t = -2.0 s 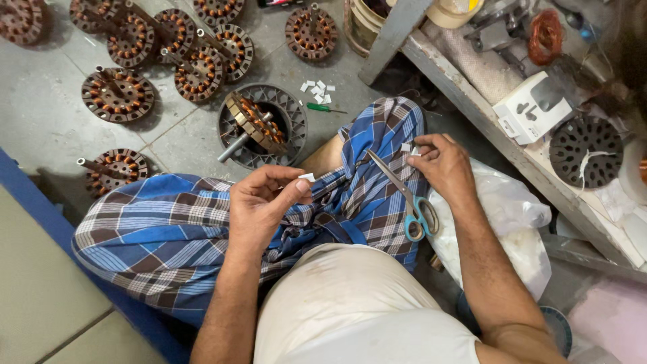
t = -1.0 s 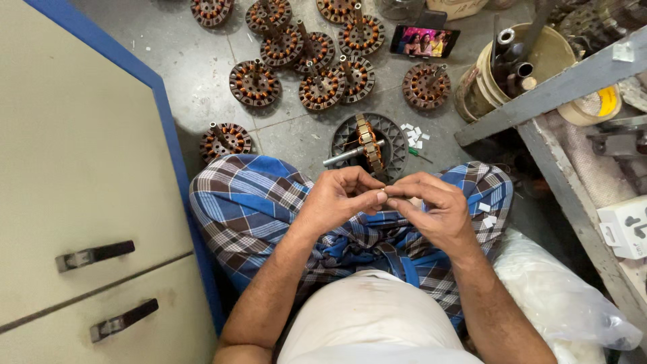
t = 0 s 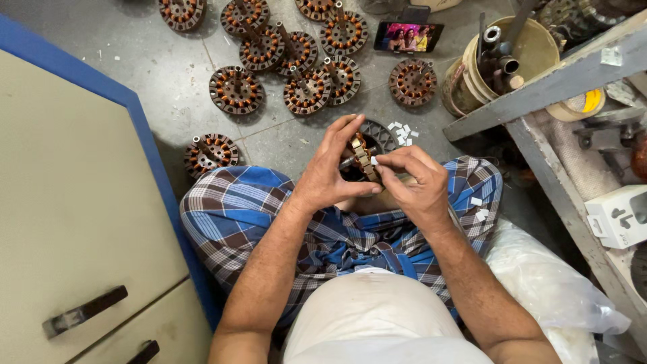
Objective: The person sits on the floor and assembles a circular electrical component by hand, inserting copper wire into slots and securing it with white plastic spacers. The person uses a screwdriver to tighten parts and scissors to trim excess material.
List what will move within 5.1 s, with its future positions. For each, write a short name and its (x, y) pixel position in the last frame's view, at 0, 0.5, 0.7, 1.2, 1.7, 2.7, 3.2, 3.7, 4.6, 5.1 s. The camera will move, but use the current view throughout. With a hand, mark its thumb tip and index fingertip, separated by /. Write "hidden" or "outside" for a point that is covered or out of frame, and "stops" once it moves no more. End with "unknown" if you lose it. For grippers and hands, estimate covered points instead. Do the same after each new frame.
left hand: (380, 196)/(362, 117) (364, 173)/(364, 121) (364, 173)/(363, 121) (358, 169)/(364, 123) (357, 166)/(362, 126) (359, 165)/(363, 127) (356, 162)/(349, 121) (357, 172)/(349, 154) (357, 170)/(349, 157) (355, 168)/(350, 159)

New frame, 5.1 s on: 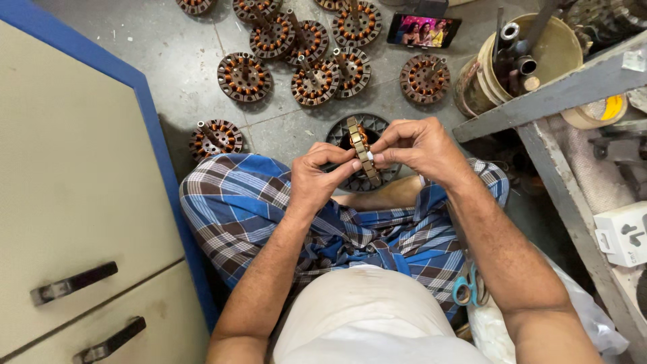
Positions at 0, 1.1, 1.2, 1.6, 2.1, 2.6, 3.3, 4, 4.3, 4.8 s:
left hand: (357, 166)/(352, 156) (356, 158)/(353, 148) (356, 158)/(353, 149) (356, 159)/(353, 148) (358, 158)/(352, 149) (357, 157)/(350, 148) (359, 166)/(334, 101) (381, 199)/(364, 118) (369, 186)/(345, 116) (342, 156)/(339, 129)
right hand: (378, 158)/(374, 150) (377, 149)/(371, 141) (378, 149)/(372, 142) (377, 150)/(373, 143) (374, 151)/(378, 138) (369, 153)/(366, 135) (473, 215)/(476, 208) (471, 217)/(482, 207) stops

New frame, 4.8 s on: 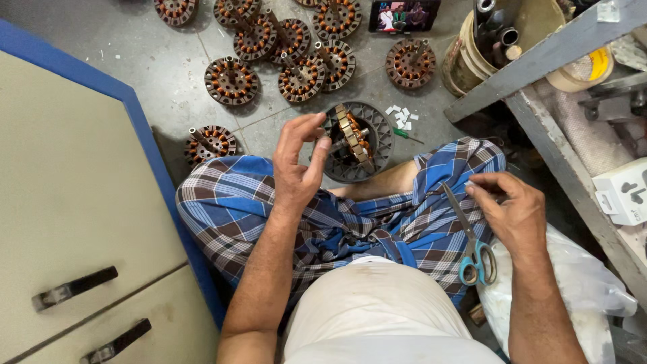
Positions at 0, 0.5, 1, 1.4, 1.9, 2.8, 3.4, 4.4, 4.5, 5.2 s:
copper-wound stator with steel shaft: (353, 138) (358, 143) (354, 142) (352, 143) (362, 139) (362, 139) (366, 144) (361, 140) (360, 140) (355, 139)
small white plastic spacer: (469, 185) (416, 165) (361, 145) (359, 144) (397, 168) (384, 156) (377, 148) (369, 142) (368, 143) hidden
left hand: (329, 141)/(322, 114) (352, 155)/(342, 108) (351, 155)/(344, 111) (347, 156)/(342, 113) (373, 171)/(370, 155) (380, 201)/(378, 196) (356, 158)/(349, 102) (356, 153)/(350, 108) (354, 150)/(350, 108) (353, 148)/(349, 108)
right hand: (467, 191)/(475, 178) (374, 150)/(372, 143) (366, 145)/(367, 144) (365, 145)/(366, 147) (397, 175)/(401, 141) (398, 206)/(392, 195) (380, 155)/(378, 143) (373, 151)/(373, 141) stops

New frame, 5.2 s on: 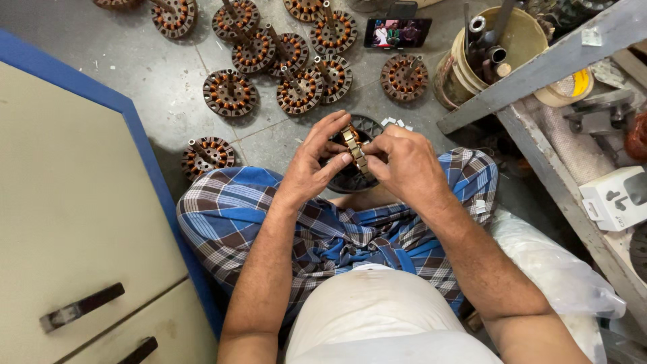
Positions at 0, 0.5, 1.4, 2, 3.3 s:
copper-wound stator with steel shaft: (355, 150) (357, 152) (349, 141) stops
left hand: (351, 158)/(348, 118) (353, 158)/(348, 120) (352, 155)/(337, 121) (352, 154)/(346, 141) (344, 142)/(346, 132)
right hand: (369, 159)/(369, 148) (371, 155)/(367, 146) (375, 143)/(369, 134) (371, 141)/(365, 134) (371, 138)/(372, 118)

